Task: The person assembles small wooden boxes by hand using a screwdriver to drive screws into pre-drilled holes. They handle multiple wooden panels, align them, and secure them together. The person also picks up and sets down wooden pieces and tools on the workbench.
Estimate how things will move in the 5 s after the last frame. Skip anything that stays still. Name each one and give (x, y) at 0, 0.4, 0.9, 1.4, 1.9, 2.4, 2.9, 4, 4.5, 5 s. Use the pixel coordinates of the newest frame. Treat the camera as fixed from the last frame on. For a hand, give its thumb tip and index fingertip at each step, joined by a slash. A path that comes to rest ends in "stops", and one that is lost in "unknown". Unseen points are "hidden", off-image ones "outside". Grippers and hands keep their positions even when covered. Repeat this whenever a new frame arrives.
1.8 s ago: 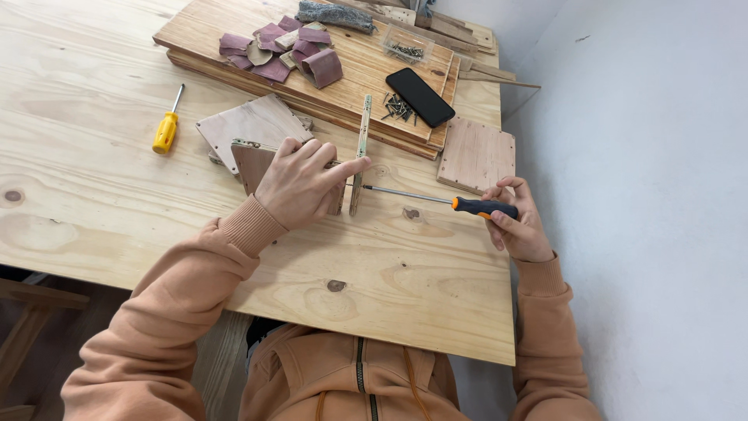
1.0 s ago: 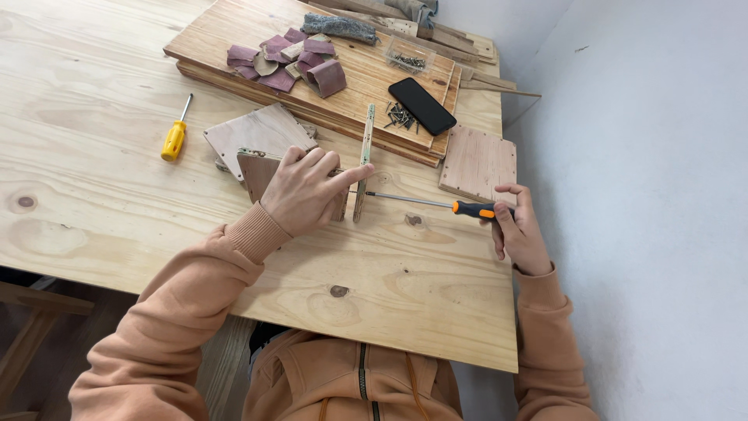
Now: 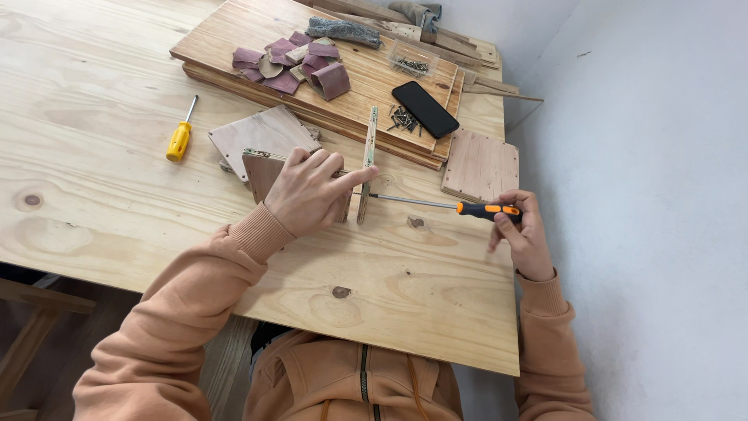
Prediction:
black and orange screwdriver: (472, 209) (472, 209) (470, 212) (470, 213) (470, 213) (470, 214) (469, 218) stops
left hand: (348, 190)/(372, 172) (347, 191)/(372, 172) (349, 191)/(373, 172) (348, 190)/(374, 171) (348, 191)/(375, 172) (349, 191)/(375, 172) (352, 191)/(347, 178) stops
right hand: (502, 211)/(505, 200) (507, 209)/(507, 202) (504, 216)/(502, 203) (500, 217)/(503, 197) (499, 220)/(505, 195) (496, 218)/(489, 207) (497, 210)/(477, 215) (484, 205)/(480, 235) (488, 205)/(473, 209) (486, 202)/(485, 208)

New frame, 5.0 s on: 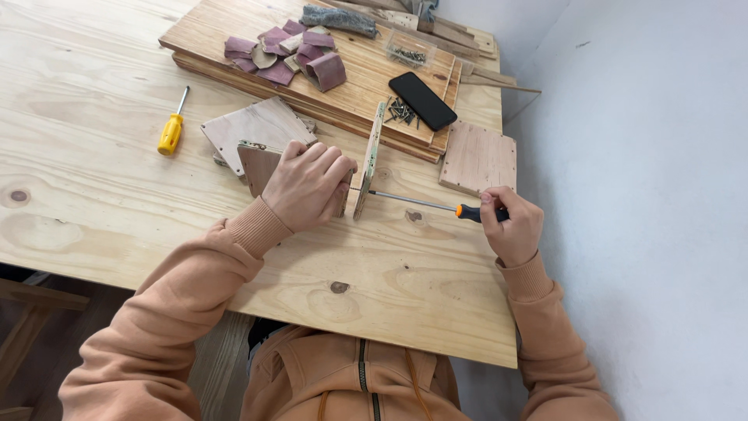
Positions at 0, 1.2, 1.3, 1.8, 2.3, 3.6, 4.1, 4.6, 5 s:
left hand: (349, 184)/(345, 171) (348, 186)/(344, 171) (348, 186)/(342, 172) (349, 186)/(343, 171) (349, 185)/(347, 167) (346, 184)/(373, 163) stops
right hand: (485, 195)/(483, 201) (475, 198)/(484, 205) (468, 203)/(476, 204) (503, 215)/(513, 200) (511, 213)/(498, 213) (498, 224)/(515, 208) (501, 223)/(506, 212) (499, 215)/(495, 208) (493, 214)/(491, 208)

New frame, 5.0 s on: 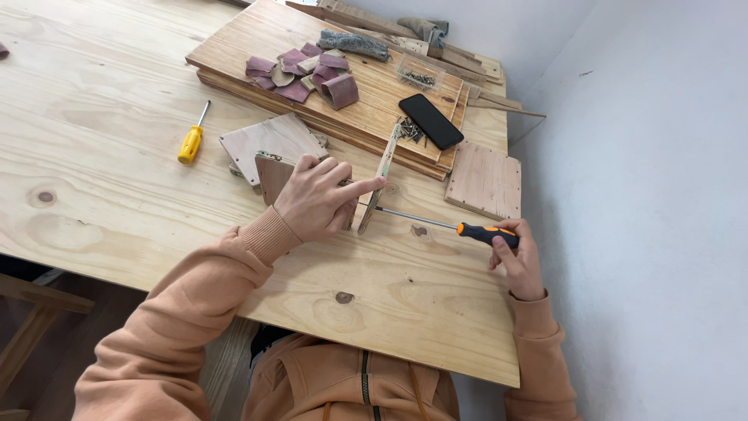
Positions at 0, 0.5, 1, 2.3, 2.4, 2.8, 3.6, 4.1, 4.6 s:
black and orange screwdriver: (471, 232) (472, 232) (469, 236) (472, 231) (468, 235) (470, 238) (467, 240) (464, 241) (462, 248)
right hand: (498, 234)/(496, 228) (494, 240)/(493, 231) (490, 242)/(488, 235) (497, 230)/(491, 226) (496, 231)/(485, 235) (498, 242)/(494, 234) (507, 234)/(498, 230) (507, 234)/(500, 225) (487, 247)/(469, 254)

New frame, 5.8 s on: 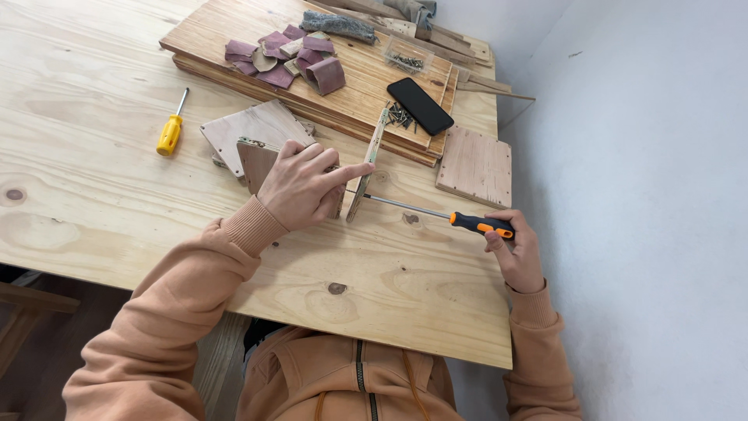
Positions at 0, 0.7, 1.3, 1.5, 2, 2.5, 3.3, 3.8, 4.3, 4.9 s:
left hand: (343, 188)/(370, 167) (342, 195)/(356, 164) (344, 196)/(365, 161) (345, 196)/(367, 164) (349, 193)/(367, 163) (351, 195)/(369, 166) (351, 192)/(369, 164) (350, 197)/(369, 165) (345, 203)/(369, 167) (344, 201)/(368, 165)
right hand: (490, 228)/(488, 216) (486, 220)/(491, 208) (487, 219)/(483, 215) (487, 212)/(488, 204) (484, 218)/(479, 210) (486, 219)/(487, 208) (489, 221)/(490, 207) (499, 218)/(488, 201) (491, 221)/(477, 218) (489, 215)/(475, 226)

